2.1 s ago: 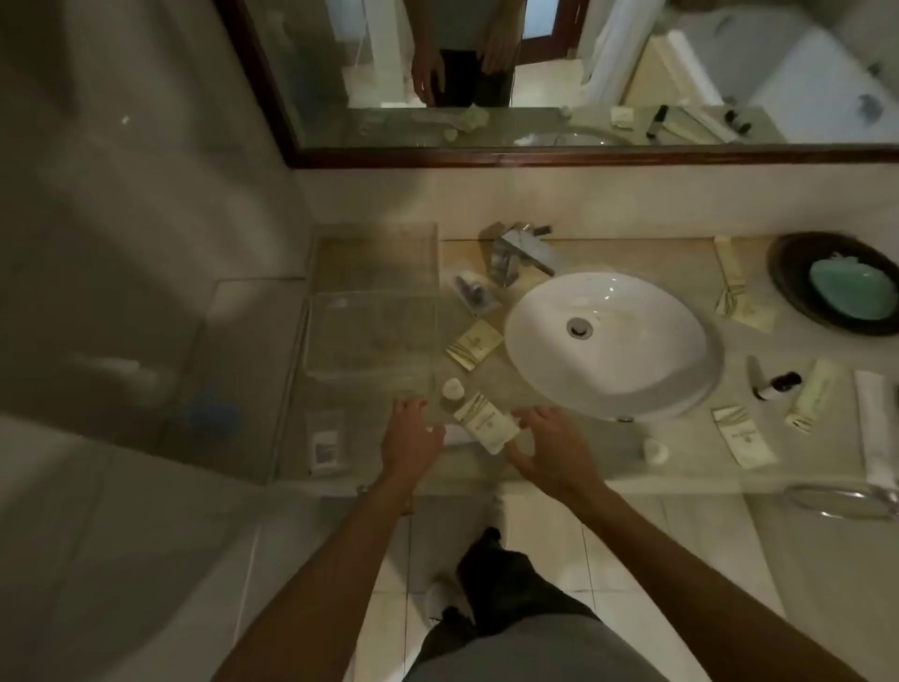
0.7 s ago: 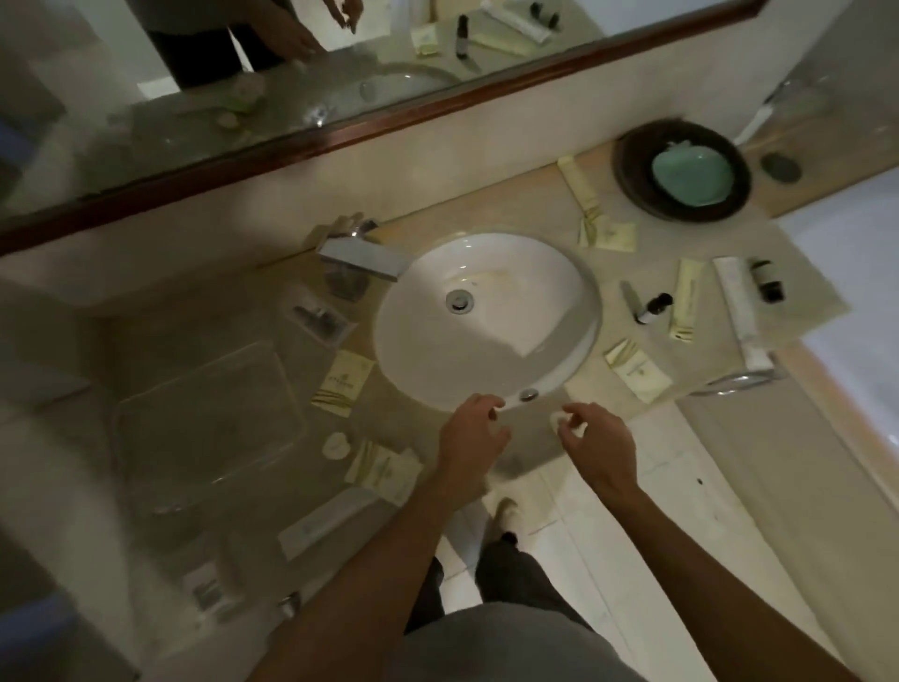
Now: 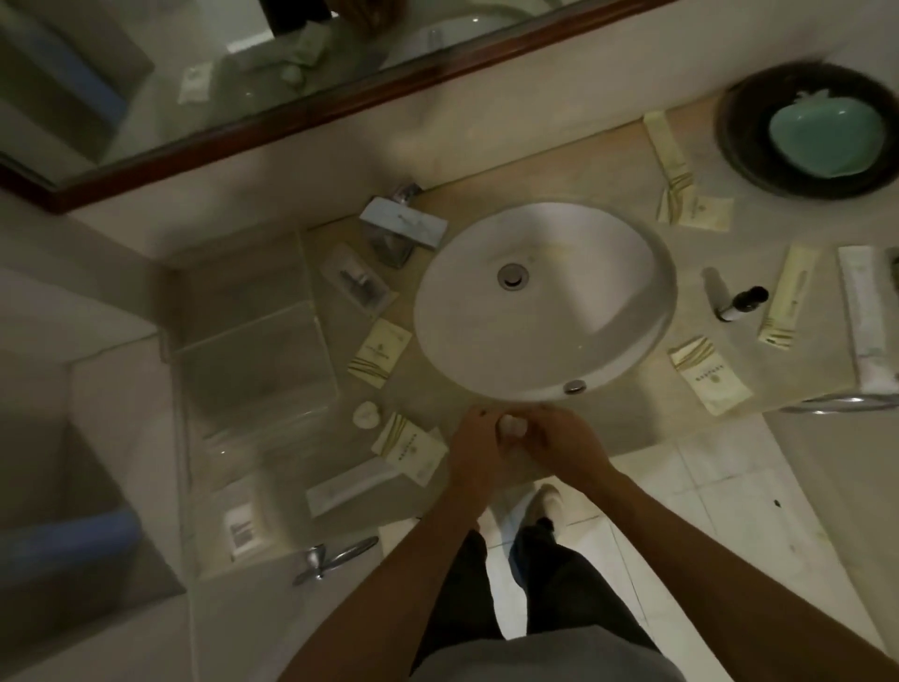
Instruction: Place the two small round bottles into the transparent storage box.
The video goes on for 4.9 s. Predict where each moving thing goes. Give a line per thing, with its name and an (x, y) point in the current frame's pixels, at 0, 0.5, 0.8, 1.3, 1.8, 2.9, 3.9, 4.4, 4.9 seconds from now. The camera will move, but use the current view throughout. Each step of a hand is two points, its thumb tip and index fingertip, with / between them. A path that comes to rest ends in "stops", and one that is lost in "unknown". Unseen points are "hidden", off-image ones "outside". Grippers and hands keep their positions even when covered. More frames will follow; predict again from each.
small round white bottle: (513, 426) (486, 426) (461, 428) (260, 382) (280, 381) stops
small round white bottle: (367, 415) (367, 413) (370, 413) (275, 354) (303, 354) (311, 358) (302, 357) (292, 363) (292, 354)
left hand: (506, 424)/(508, 418) (373, 415)/(366, 414) (379, 418)/(369, 412) (274, 352)/(269, 362) (308, 363)/(301, 349) (303, 362)/(292, 356) (312, 362)/(312, 351) (298, 363)/(296, 349) (308, 360)/(307, 346)
right hand: (524, 427)/(511, 416) (496, 443)/(497, 412) (473, 444)/(477, 415) (291, 394)/(301, 367) (311, 393)/(312, 373) (295, 384)/(317, 379) (311, 382)/(312, 378) (301, 363)/(318, 362) (305, 382)/(309, 369)

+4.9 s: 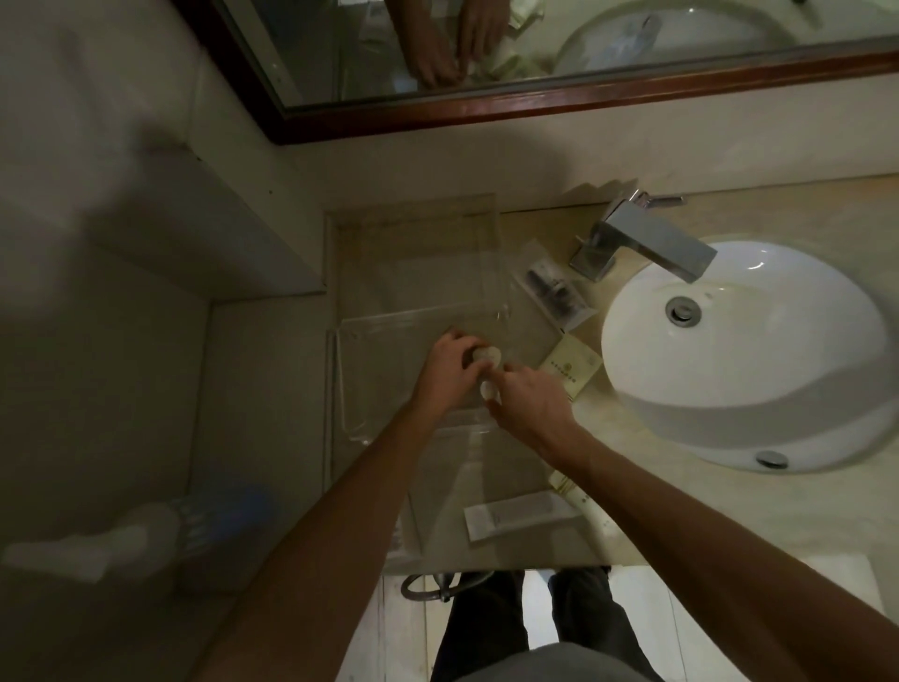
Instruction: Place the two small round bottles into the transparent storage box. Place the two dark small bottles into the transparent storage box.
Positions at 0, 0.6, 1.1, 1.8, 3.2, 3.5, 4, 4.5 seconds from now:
small dark bottle: hidden hidden outside outside outside outside outside (886, 361)
left hand: (485, 363)/(482, 346) (489, 367)/(481, 346) (858, 412)/(871, 373) outside outside outside outside outside/(884, 359)
right hand: (489, 390)/(489, 374) (500, 400)/(502, 377) outside outside outside outside outside outside

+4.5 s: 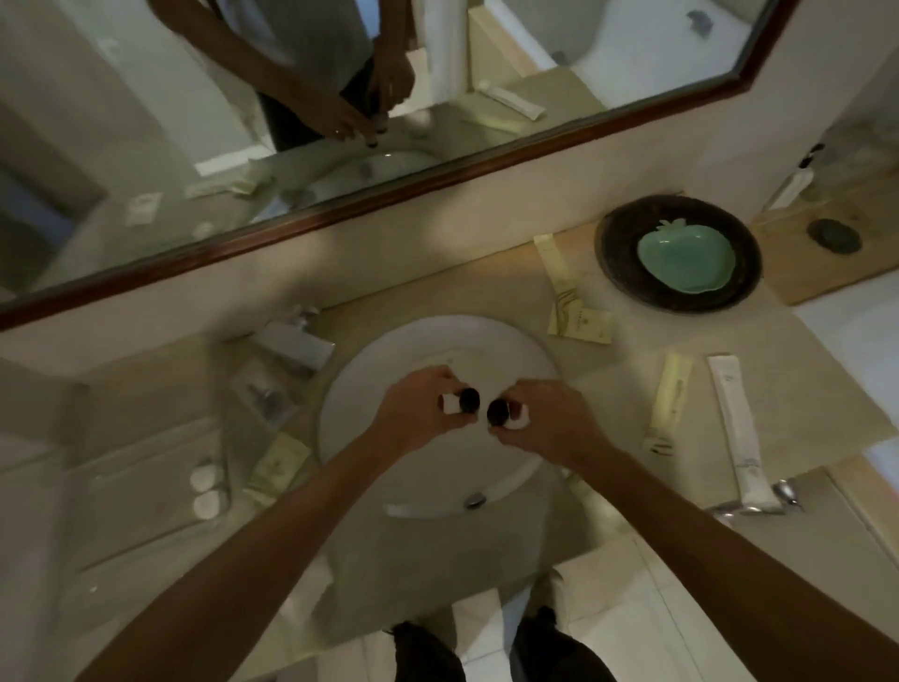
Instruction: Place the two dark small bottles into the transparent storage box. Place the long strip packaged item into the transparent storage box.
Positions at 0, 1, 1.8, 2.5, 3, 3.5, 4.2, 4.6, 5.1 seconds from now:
small dark bottle: (459, 402) (172, 448) (189, 451) (180, 448) stops
small dark bottle: (507, 413) (187, 461) stops
left hand: (478, 415)/(466, 399) (157, 459)/(166, 436) (162, 480)/(172, 456) (153, 464)/(160, 453) (122, 458)/(127, 475) (75, 490)/(84, 500) outside (64, 561)/(59, 557) (250, 463)/(247, 432)
right hand: (489, 428)/(498, 412) (169, 478)/(170, 456) (187, 474)/(183, 456) (191, 465)/(197, 456) (201, 478)/(202, 463) (274, 481)/(274, 460) (227, 536)/(218, 515) (252, 515)/(246, 491) (407, 477)/(413, 449)

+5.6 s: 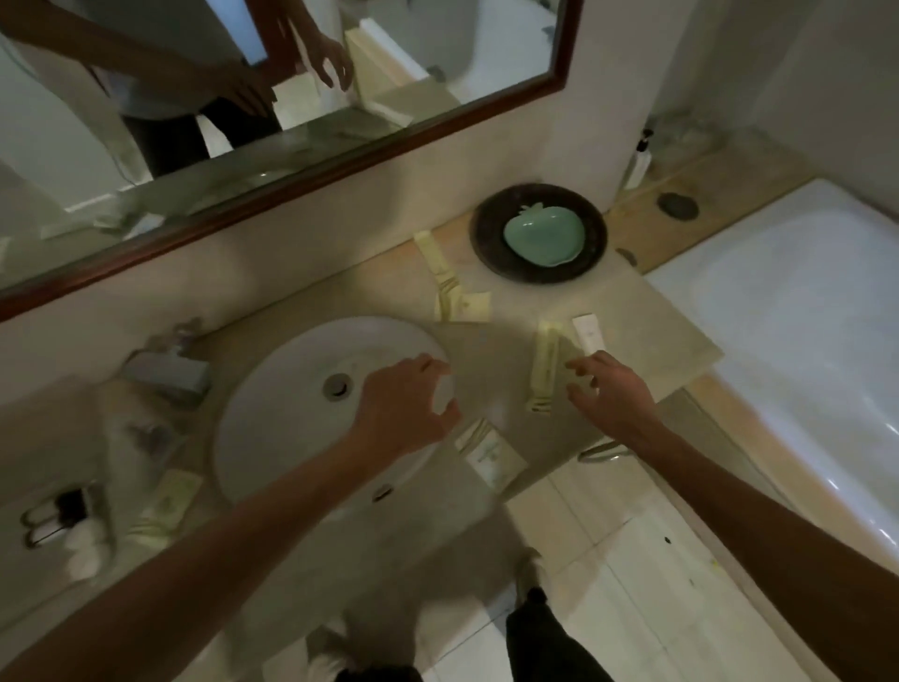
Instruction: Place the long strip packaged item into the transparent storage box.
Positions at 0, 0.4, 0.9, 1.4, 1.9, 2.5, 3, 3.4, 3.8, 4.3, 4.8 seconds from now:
long yellow strip packet: (544, 366) (544, 366) (545, 361) (538, 365) (529, 382) (446, 394) (89, 558) (7, 605) (37, 606) stops
left hand: (459, 397)/(448, 361) (543, 402)/(520, 380) (557, 389)/(524, 381) (527, 394)/(515, 387) (513, 404)/(491, 391) (401, 413)/(397, 417) outside outside outside outside outside
right hand: (569, 391)/(568, 369) (566, 329)/(563, 314) (544, 332)/(553, 318) (553, 353)/(540, 336) (557, 360)/(544, 339) (471, 376)/(470, 365) (109, 527)/(122, 523) (9, 581)/(35, 578) (28, 579)/(53, 562) (34, 576)/(55, 560) (27, 575)/(44, 560)

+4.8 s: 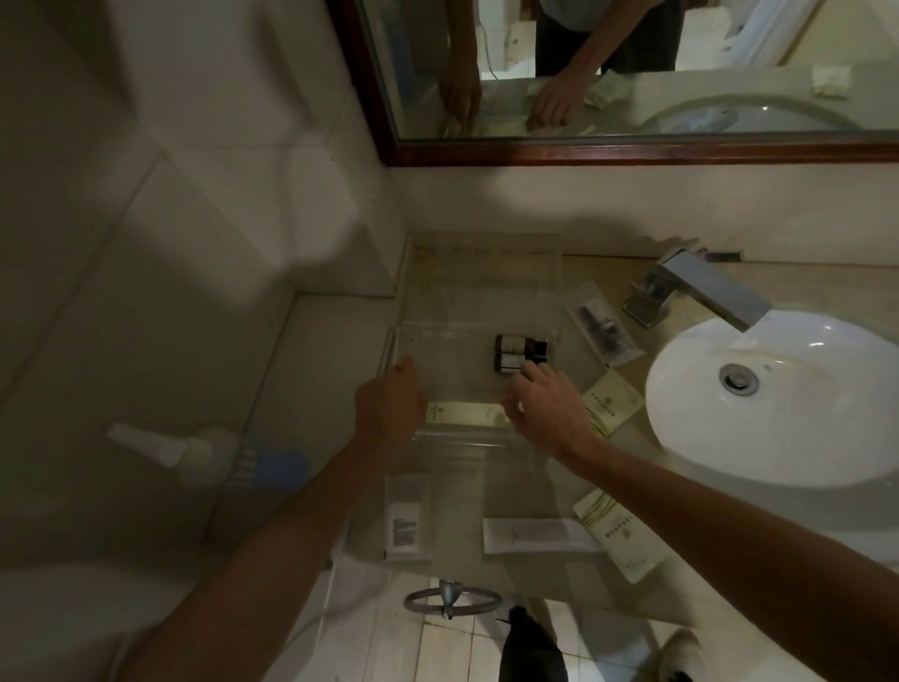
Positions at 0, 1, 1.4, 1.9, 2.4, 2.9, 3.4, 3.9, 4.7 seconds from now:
long yellow strip packet: outside outside outside outside outside outside outside (894, 375) (473, 381)
left hand: (418, 390)/(407, 372) outside outside outside outside outside outside (839, 366)/(829, 379) (417, 360)/(417, 361)
right hand: (506, 396)/(511, 390) outside outside outside outside outside outside outside (536, 374)/(541, 397)

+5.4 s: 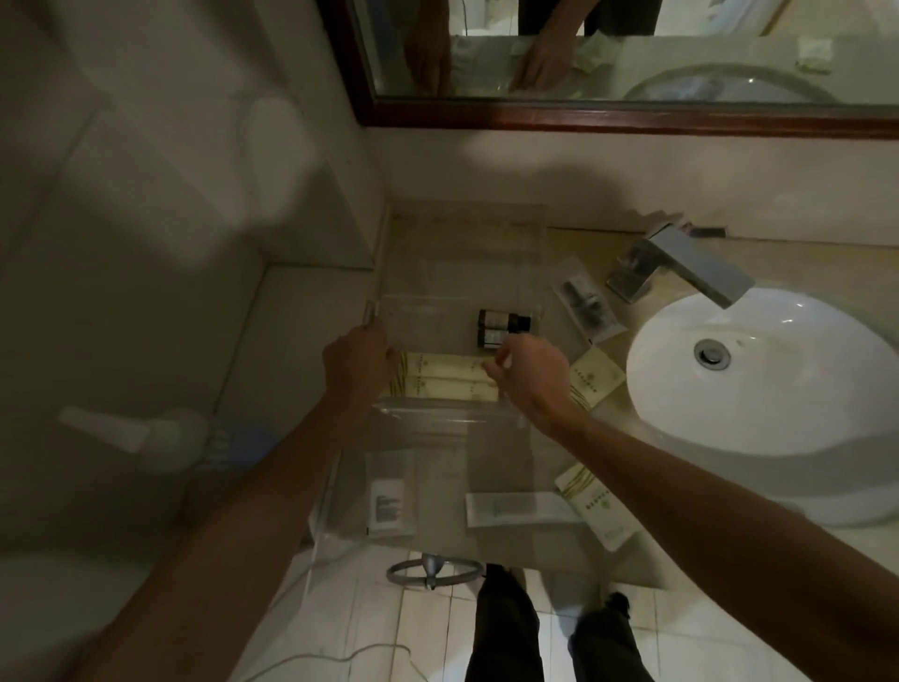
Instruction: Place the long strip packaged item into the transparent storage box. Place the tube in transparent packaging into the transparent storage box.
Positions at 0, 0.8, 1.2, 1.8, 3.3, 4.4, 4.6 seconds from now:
small tube in clear packaging: (586, 302) (586, 302) (585, 304) (590, 308) (544, 438) (518, 459) (526, 481)
left hand: (392, 347)/(379, 345) (530, 333)/(518, 334) (546, 281)/(545, 281) (560, 281)/(567, 255) (550, 385)/(541, 386) (495, 483)/(483, 472) (479, 510)/(486, 495)
right hand: (487, 364)/(498, 370) (608, 331)/(623, 343) (608, 328)/(620, 337) (631, 338)/(626, 331) (565, 502)/(562, 503) (562, 429)/(559, 430) (585, 481)/(578, 476)

